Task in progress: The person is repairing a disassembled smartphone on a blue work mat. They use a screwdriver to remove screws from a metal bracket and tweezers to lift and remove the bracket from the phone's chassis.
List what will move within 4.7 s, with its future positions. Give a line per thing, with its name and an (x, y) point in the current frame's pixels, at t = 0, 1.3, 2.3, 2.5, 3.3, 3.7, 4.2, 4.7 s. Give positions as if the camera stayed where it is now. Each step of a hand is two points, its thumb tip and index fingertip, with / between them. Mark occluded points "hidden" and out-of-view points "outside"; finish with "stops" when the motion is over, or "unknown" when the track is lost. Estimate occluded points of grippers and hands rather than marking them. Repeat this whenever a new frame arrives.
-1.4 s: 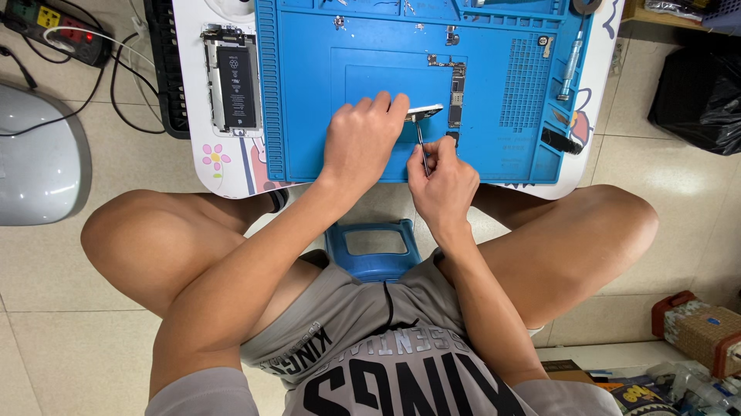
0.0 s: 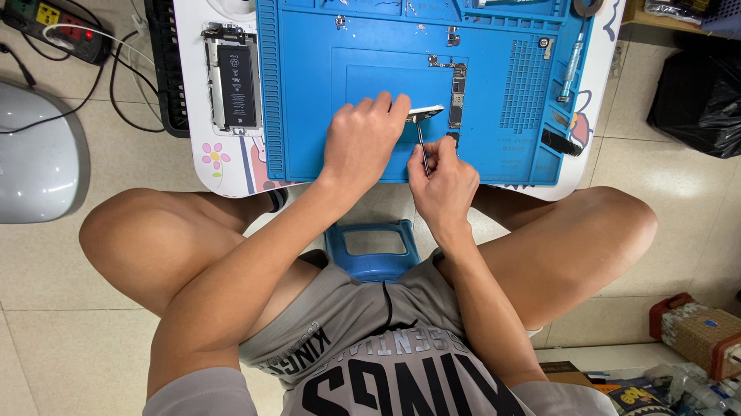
metal tweezers: (423, 150) (424, 150) (516, 89) stops
light blue precision screwdriver: (571, 69) (571, 69) (571, 69) (571, 69) (612, 18) outside outside (461, 15)
left hand: (386, 108)/(390, 120) (388, 107)/(391, 118) (400, 135)/(388, 122) (406, 135)/(390, 120) (417, 106)/(404, 76) (416, 107)/(406, 87) (416, 109)/(413, 92) (413, 110)/(415, 94)
right hand: (419, 149)/(426, 154) (419, 148)/(427, 154) (508, 89)/(520, 85) (510, 75)/(534, 75) (603, 19)/(614, 28) outside outside (463, 23)/(451, 7)

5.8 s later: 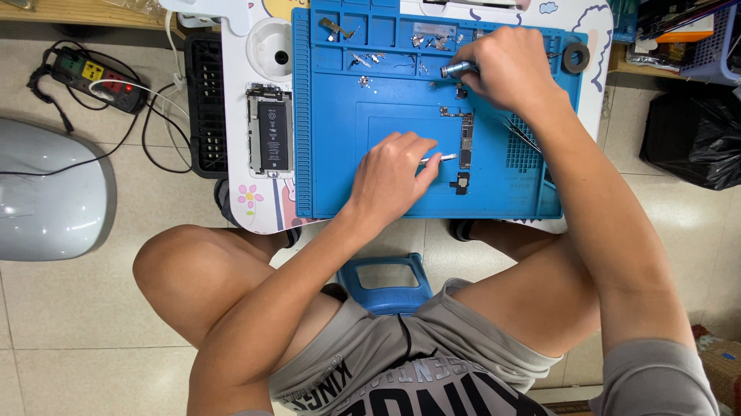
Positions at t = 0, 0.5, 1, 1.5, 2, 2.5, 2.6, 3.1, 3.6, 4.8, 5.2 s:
light blue precision screwdriver: (461, 68) (448, 78) (451, 84) (490, 125) (465, 156) (466, 169) (467, 166) (479, 157) (482, 152) (552, 138) (514, 147)
left hand: (437, 157)/(434, 144) (437, 161)/(434, 150) (439, 161)/(436, 148) (435, 145)/(439, 141) (437, 150)/(441, 146) (438, 149)/(438, 153) (439, 151)/(439, 154) (442, 152)/(444, 158) (446, 150)/(448, 158) (444, 146)/(449, 151) (444, 147)/(451, 149)
right hand: (463, 71)/(459, 59) (462, 64)/(454, 63) (461, 68)/(463, 58) (472, 131)/(469, 123) (450, 151)/(452, 144) (450, 161)/(457, 154) (451, 159)/(456, 153) (456, 162)/(452, 157) (458, 158)/(459, 151) (561, 117)/(504, 130) (479, 127)/(471, 141)

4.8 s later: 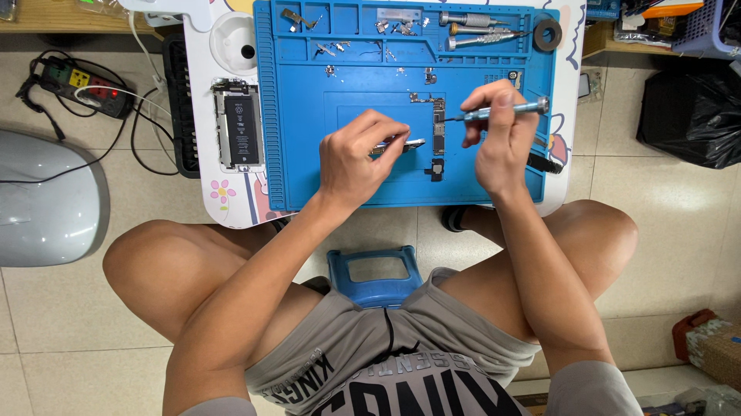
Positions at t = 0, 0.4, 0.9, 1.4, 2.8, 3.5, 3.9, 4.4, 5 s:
light blue precision screwdriver: (496, 112) (464, 124) (462, 116) (463, 115) (462, 114) (464, 115) (464, 114) (470, 110) (484, 119)
left hand: (402, 129)/(407, 134) (402, 131)/(408, 132) (401, 134)/(407, 135) (407, 135)/(412, 128) (400, 131)/(413, 128) (402, 130)/(412, 129) (404, 129)/(412, 127) (407, 153)/(409, 112) (379, 149)/(406, 129)
right hand: (511, 91)/(460, 109) (434, 108)/(430, 124) (443, 101)/(433, 120) (440, 100)/(433, 119) (439, 102)/(433, 118) (437, 101)/(433, 118) (440, 100)/(434, 117) (475, 94)/(446, 109) (478, 114)/(474, 115)

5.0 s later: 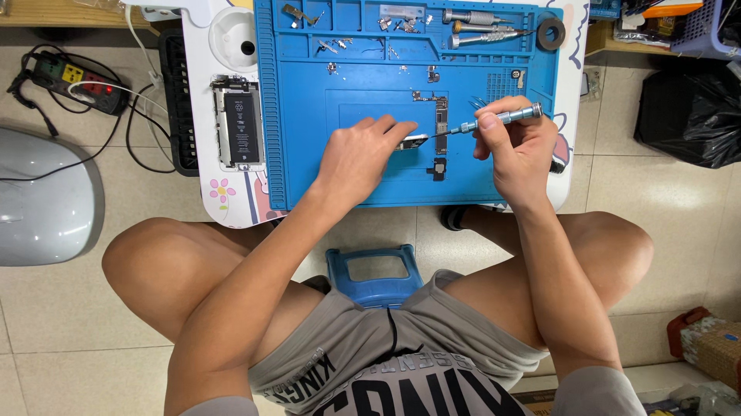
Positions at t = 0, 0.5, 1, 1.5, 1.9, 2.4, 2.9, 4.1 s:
light blue precision screwdriver: (490, 120) (486, 123) (449, 145) (429, 137) (421, 137) stops
left hand: (382, 149)/(410, 129) (365, 147)/(403, 133) (384, 139)/(396, 140) (378, 141)/(393, 133) (381, 141)/(393, 131) stops
right hand: (484, 115)/(479, 116) (483, 114)/(509, 98) (438, 137)/(452, 131) (415, 133)/(416, 129) (411, 134)/(410, 133) stops

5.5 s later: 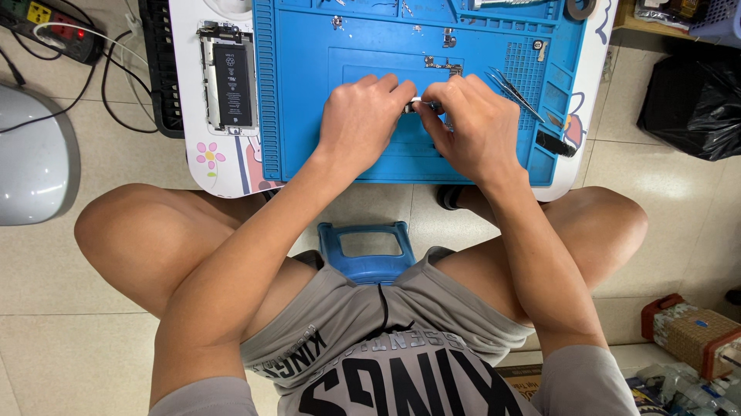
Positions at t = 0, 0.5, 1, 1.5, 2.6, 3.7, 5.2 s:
left hand: (383, 101)/(396, 105) (381, 101)/(395, 106) (383, 102)/(397, 105) (381, 101)/(397, 105) (386, 99)/(397, 107) (398, 99)/(394, 103) (381, 96)/(388, 105)

